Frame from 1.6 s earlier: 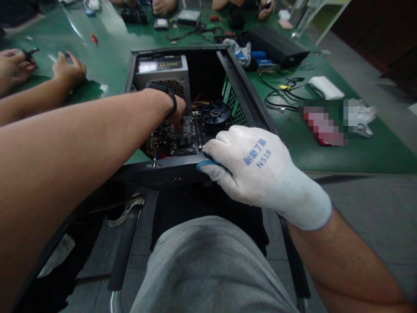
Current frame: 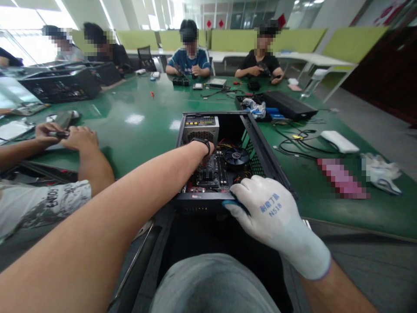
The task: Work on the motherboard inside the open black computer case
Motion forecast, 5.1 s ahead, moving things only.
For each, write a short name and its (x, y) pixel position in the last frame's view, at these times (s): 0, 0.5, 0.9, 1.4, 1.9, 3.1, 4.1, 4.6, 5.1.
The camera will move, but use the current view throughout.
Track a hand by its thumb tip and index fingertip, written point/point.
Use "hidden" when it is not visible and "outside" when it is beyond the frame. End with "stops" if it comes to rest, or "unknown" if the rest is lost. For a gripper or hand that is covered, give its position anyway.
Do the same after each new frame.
open black computer case: (222, 159) (223, 160) (218, 145) (212, 107) (213, 116) (224, 163) stops
left hand: (212, 165)/(211, 154) (206, 170)/(206, 162) (215, 124)/(208, 120) (193, 99)/(191, 104) (199, 106)/(195, 103) (209, 172)/(208, 159) (212, 169)/(210, 161) (214, 168)/(209, 160) unknown
right hand: (228, 204)/(236, 197) (230, 204)/(238, 196) (223, 171)/(232, 165) (214, 118)/(219, 111) (214, 128)/(220, 122) (232, 209)/(238, 203) stops

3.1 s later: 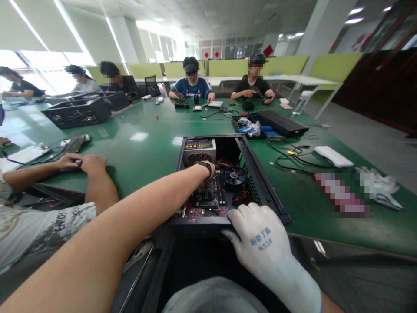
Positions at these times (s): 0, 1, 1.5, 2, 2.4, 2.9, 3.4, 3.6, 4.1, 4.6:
open black computer case: (220, 183) (220, 181) (220, 181) (220, 181) (214, 172) (207, 133) (208, 132) (210, 140) (216, 175) (218, 177)
right hand: (229, 229)/(234, 223) (230, 228)/(233, 221) (230, 229)/(233, 220) (228, 228)/(233, 220) (221, 203)/(230, 198) (206, 140)/(214, 135) (208, 141)/(214, 135) (211, 152)/(217, 146) (225, 212)/(230, 204) (227, 220)/(231, 212)

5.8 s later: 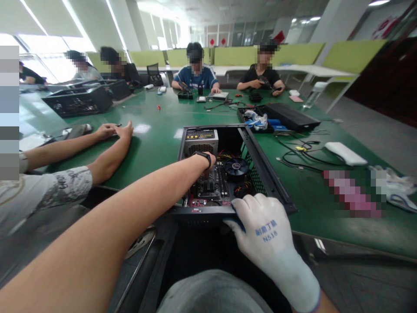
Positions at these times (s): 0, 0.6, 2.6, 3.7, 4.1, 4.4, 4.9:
open black computer case: (222, 172) (222, 172) (222, 172) (213, 127) (212, 118) (212, 119) (215, 135)
left hand: (206, 181)/(208, 168) (204, 179)/(208, 170) (217, 171)/(212, 169) (205, 123)/(201, 136) (210, 137)/(203, 150) (206, 141)/(201, 151) (213, 134)/(212, 126)
right hand: (231, 216)/(236, 208) (231, 217)/(236, 208) (229, 218)/(236, 208) (215, 137)/(222, 130) (214, 127)/(218, 120) (211, 128)/(218, 122) (217, 151)/(224, 145)

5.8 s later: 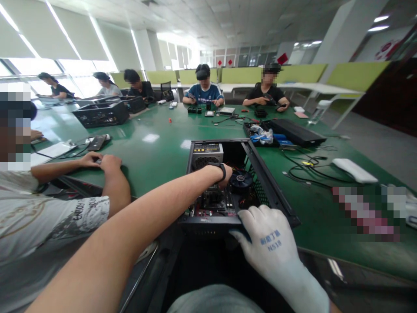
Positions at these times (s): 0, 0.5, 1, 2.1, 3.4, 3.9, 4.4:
open black computer case: (228, 185) (228, 183) (228, 182) (228, 182) (229, 183) (224, 167) (219, 137)
left hand: (221, 192)/(224, 186) (213, 194)/(214, 183) (213, 192)/(213, 180) (217, 189)/(213, 182) (224, 184)/(219, 182) (225, 140)/(220, 151) (207, 145)/(204, 154)
right hand: (236, 228)/(240, 219) (235, 230)/(241, 221) (234, 230)/(241, 221) (234, 230)/(241, 222) (231, 230)/(240, 219) (228, 187)/(238, 182) (221, 143)/(226, 138)

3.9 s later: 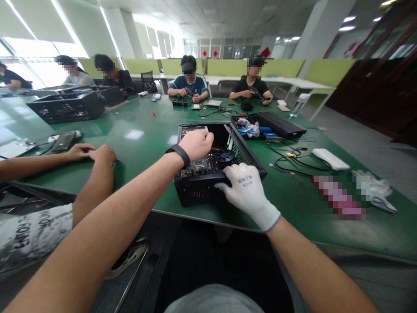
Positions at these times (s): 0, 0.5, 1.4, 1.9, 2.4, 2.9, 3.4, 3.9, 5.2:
open black computer case: (212, 163) (207, 131) (215, 165) (221, 182) stops
left hand: (213, 133)/(208, 146) (193, 139)/(190, 150) (209, 164)/(205, 159) (202, 191)/(205, 179) (201, 190)/(204, 176) (204, 188)/(204, 175) (205, 188)/(205, 176) (205, 190)/(204, 176) (200, 188)/(204, 176)
right hand: (218, 183)/(228, 178) (209, 137)/(214, 132) (219, 190)/(228, 183) (230, 230)/(236, 221) stops

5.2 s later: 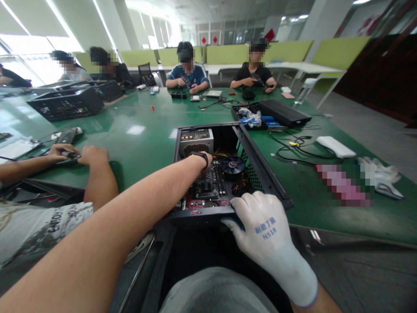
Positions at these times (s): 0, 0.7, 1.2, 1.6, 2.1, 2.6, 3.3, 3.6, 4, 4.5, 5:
open black computer case: (220, 170) (220, 170) (220, 170) (219, 170) (220, 170) (217, 170) (207, 122) (208, 125) (210, 129) (216, 164) (218, 172)
right hand: (227, 217)/(235, 209) (227, 216)/(235, 209) (226, 217)/(234, 208) (227, 218)/(235, 209) (227, 217)/(234, 208) (226, 206)/(234, 200) (208, 130)/(213, 123) unknown

